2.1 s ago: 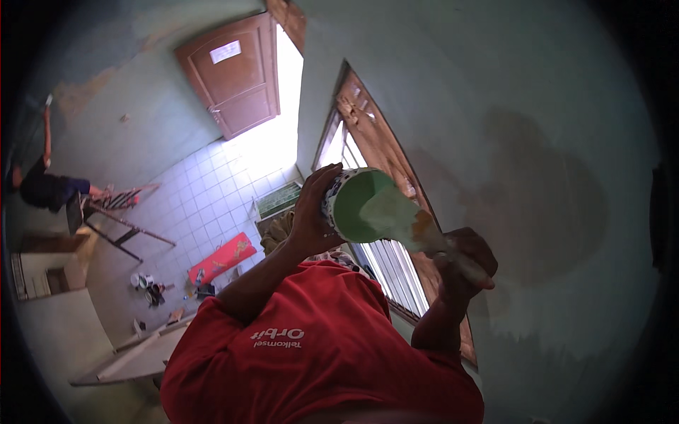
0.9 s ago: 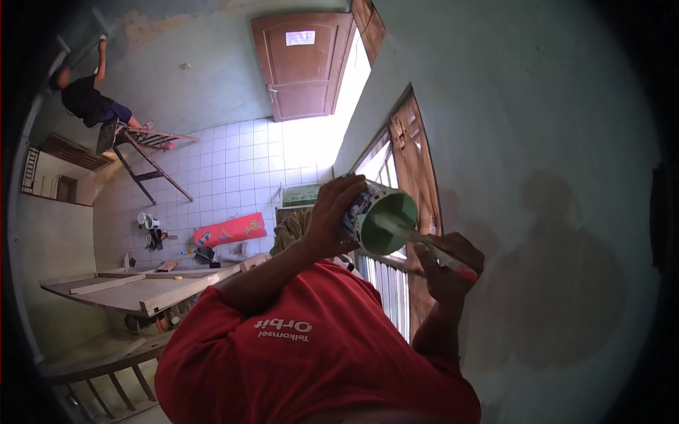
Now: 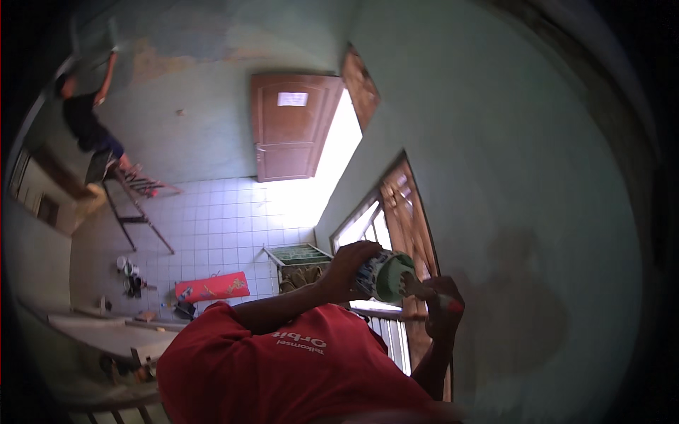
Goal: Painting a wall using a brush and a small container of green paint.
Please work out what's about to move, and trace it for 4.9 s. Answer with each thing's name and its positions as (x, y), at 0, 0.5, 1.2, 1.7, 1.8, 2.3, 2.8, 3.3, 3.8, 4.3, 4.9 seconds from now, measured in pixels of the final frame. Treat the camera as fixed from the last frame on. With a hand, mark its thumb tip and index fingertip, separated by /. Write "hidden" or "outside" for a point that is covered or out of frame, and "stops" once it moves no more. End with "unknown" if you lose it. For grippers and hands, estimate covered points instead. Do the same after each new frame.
small green paint container: (386, 276) (390, 276) (394, 278) (398, 275) (397, 273) (390, 272) (387, 265) (388, 260) (392, 256) (397, 253) (405, 258)
paintbrush with red-tipped handle: (426, 293) (422, 295) (431, 292) (441, 291) (438, 285) (527, 274) (622, 107) (637, 150) (617, 126) (618, 120) hidden
left hand: (374, 296)/(379, 248) (373, 301)/(383, 245) (381, 307)/(388, 252) (387, 302)/(392, 248) (387, 301)/(392, 247) (383, 300)/(382, 247) (383, 294)/(380, 241) (383, 288)/(381, 236) (387, 284)/(386, 232) (389, 279)/(391, 228) (394, 283)/(403, 230)
right hand: (422, 292)/(428, 283) (437, 313)/(441, 304) (453, 311)/(451, 300) (463, 304)/(446, 299) (464, 295)/(444, 290) (541, 300)/(535, 285) (627, 104)/(627, 112) (643, 143)/(643, 149) (621, 122)/(627, 134) (636, 136)/(638, 143) unknown

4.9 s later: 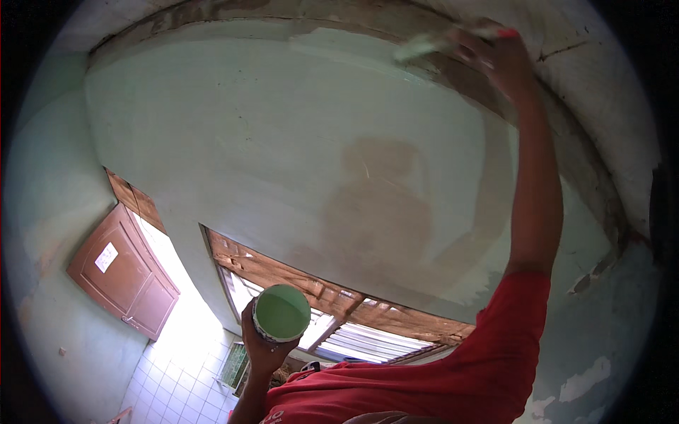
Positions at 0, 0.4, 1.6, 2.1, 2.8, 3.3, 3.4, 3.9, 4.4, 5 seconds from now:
small green paint container: (281, 314) (276, 318) (285, 311) (279, 308) (290, 305) (269, 313) (267, 312) (280, 316) (273, 308) (279, 311)
paintbrush with red-tipped handle: (451, 41) (503, 89) (499, 73) (586, 149) (584, 145) (579, 166) (585, 171) (550, 111) (473, 78) (456, 57)
left hand: (297, 335)/(257, 301) (298, 341)/(255, 305) (306, 338)/(266, 299) (301, 337)/(261, 295) (309, 333)/(275, 294) (294, 339)/(253, 301) (291, 339)/(253, 301) (301, 344)/(263, 303) (296, 335)/(257, 297) (298, 336)/(262, 300)
right hand: (457, 45)/(459, 34) (512, 90)/(514, 86) (536, 53)/(530, 74) (591, 151)/(591, 144) (590, 160)/(594, 150) (582, 168)/(587, 169) (588, 165)/(594, 173) (543, 111)/(552, 115) (482, 64)/(500, 74) (465, 68)/(463, 67)

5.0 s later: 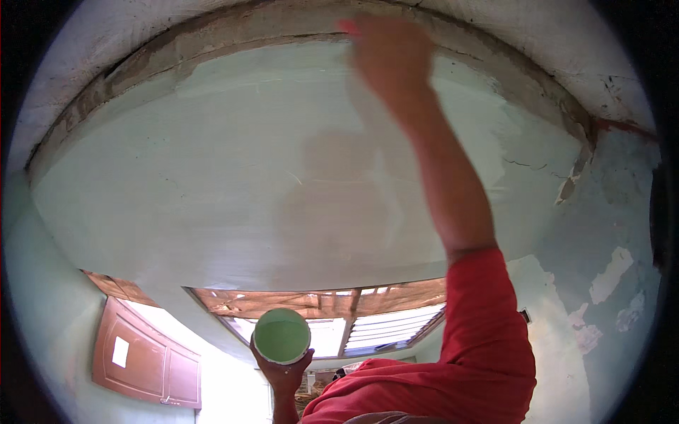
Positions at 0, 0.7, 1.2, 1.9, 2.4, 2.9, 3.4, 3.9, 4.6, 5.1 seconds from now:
small green paint container: (282, 336) (263, 342) (279, 339) (266, 342) (280, 333) (277, 337) (276, 333) (284, 340) (267, 337) (284, 338)
paintbrush with red-tipped handle: (348, 30) (512, 80) (333, 28) (442, 47) (434, 49) (223, 24) (536, 87) (158, 85) (546, 97) (194, 103)
left hand: (309, 352)/(263, 332) (294, 357)/(246, 340) (308, 356)/(255, 334) (298, 358)/(245, 339) (310, 351)/(258, 327) (309, 356)/(257, 332) (307, 351)/(256, 327) (317, 357)/(263, 335) (300, 353)/(248, 330) (319, 356)/(266, 332)
right hand: (361, 37)/(360, 37) (513, 71)/(535, 72) (347, 36)/(347, 30) (445, 35)/(464, 39) (443, 53)/(443, 50) (235, 37)/(227, 29) (533, 77)/(550, 82) (178, 82)/(182, 80) (552, 87)/(565, 98) (198, 102)/(204, 97)

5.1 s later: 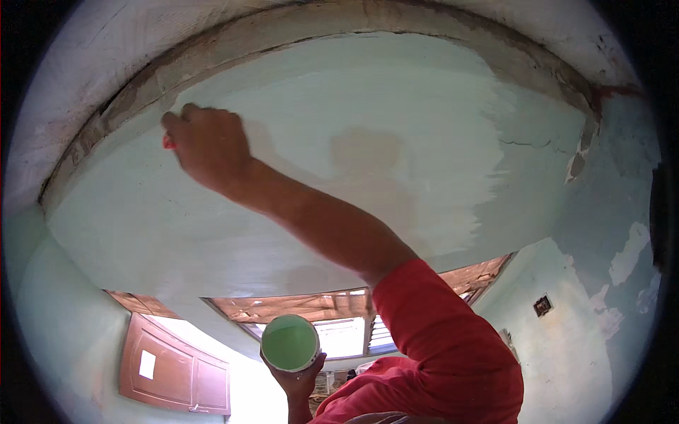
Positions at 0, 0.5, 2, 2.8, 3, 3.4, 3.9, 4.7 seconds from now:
small green paint container: (290, 342) (277, 343) (279, 349) (263, 357) (262, 355) stops
paintbrush with red-tipped handle: (169, 140) (533, 103) (266, 67) (251, 50) (165, 65) (122, 121) (113, 109) (136, 104)
left hand: (324, 358)/(273, 338) (310, 357)/(259, 339) (306, 359)/(258, 348) (292, 364)/(242, 356) stops
right hand: (172, 139)/(176, 133) (535, 98)/(542, 100) (260, 65)/(266, 56) (227, 44)/(259, 31) (161, 62)/(174, 43) (120, 117)/(122, 110) (114, 106)/(117, 100) (132, 106)/(141, 92)

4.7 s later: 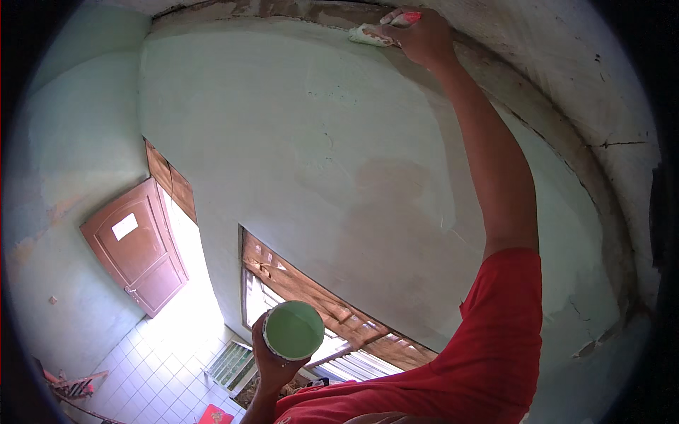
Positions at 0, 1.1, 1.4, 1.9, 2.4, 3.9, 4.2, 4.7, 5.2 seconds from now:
small green paint container: (293, 331) (301, 337) (299, 338) (306, 335) (307, 338) (308, 338) (305, 339) (311, 341) (314, 340)
paintbrush with red-tipped handle: (382, 30) (376, 25) (438, 69) (410, 52) (489, 68) (444, 58) (523, 105) (509, 97) (497, 89)
left hand: (313, 352)/(271, 316) (320, 358)/(277, 322) (319, 360)/(277, 323) (324, 357)/(284, 319) (324, 360)/(283, 321) (325, 360)/(286, 321) (322, 361)/(283, 322) (330, 364)/(289, 324) (331, 363)/(293, 322)
right hand: (378, 27)/(393, 25) (377, 29)/(382, 22) (442, 73)/(446, 67) (409, 56)/(414, 49) (494, 73)/(496, 60) (436, 59)/(449, 52) (513, 99)/(521, 99) (504, 93)/(513, 89) (495, 87)/(504, 79)

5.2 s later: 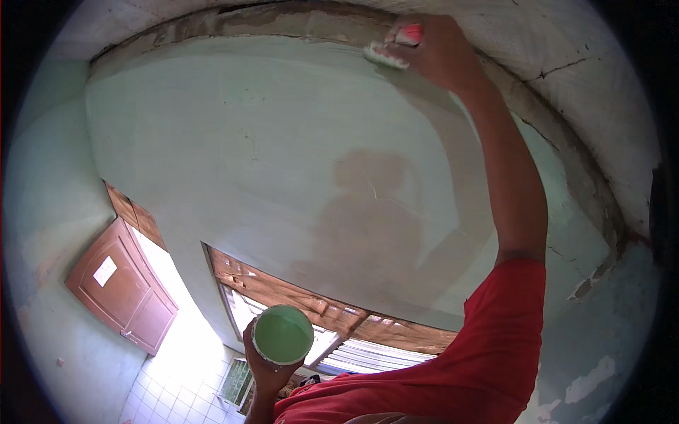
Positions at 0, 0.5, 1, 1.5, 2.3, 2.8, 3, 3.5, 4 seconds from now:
small green paint container: (282, 335) (288, 337) (274, 338) (276, 336) (283, 340) (259, 344) (253, 338) (270, 331) (258, 338)
paintbrush with red-tipped handle: (395, 47) (451, 54) (313, 29) (307, 33) (510, 110) (292, 19) (484, 103) (534, 132) (271, 14)
left hand: (305, 355)/(258, 321) (309, 357)/(262, 323) (298, 355)/(247, 327) (300, 355)/(250, 324) (304, 363)/(261, 325) (287, 365)/(238, 333) (279, 361)/(233, 329) (296, 356)/(251, 317) (288, 363)/(237, 327)
right hand: (390, 45)/(401, 34) (456, 54)/(464, 47) (308, 31)/(316, 19) (299, 34)/(309, 22) (508, 102)/(516, 111) (292, 30)/(292, 22) (488, 90)/(508, 90) (533, 127)/(542, 131) (278, 25)/(277, 21)

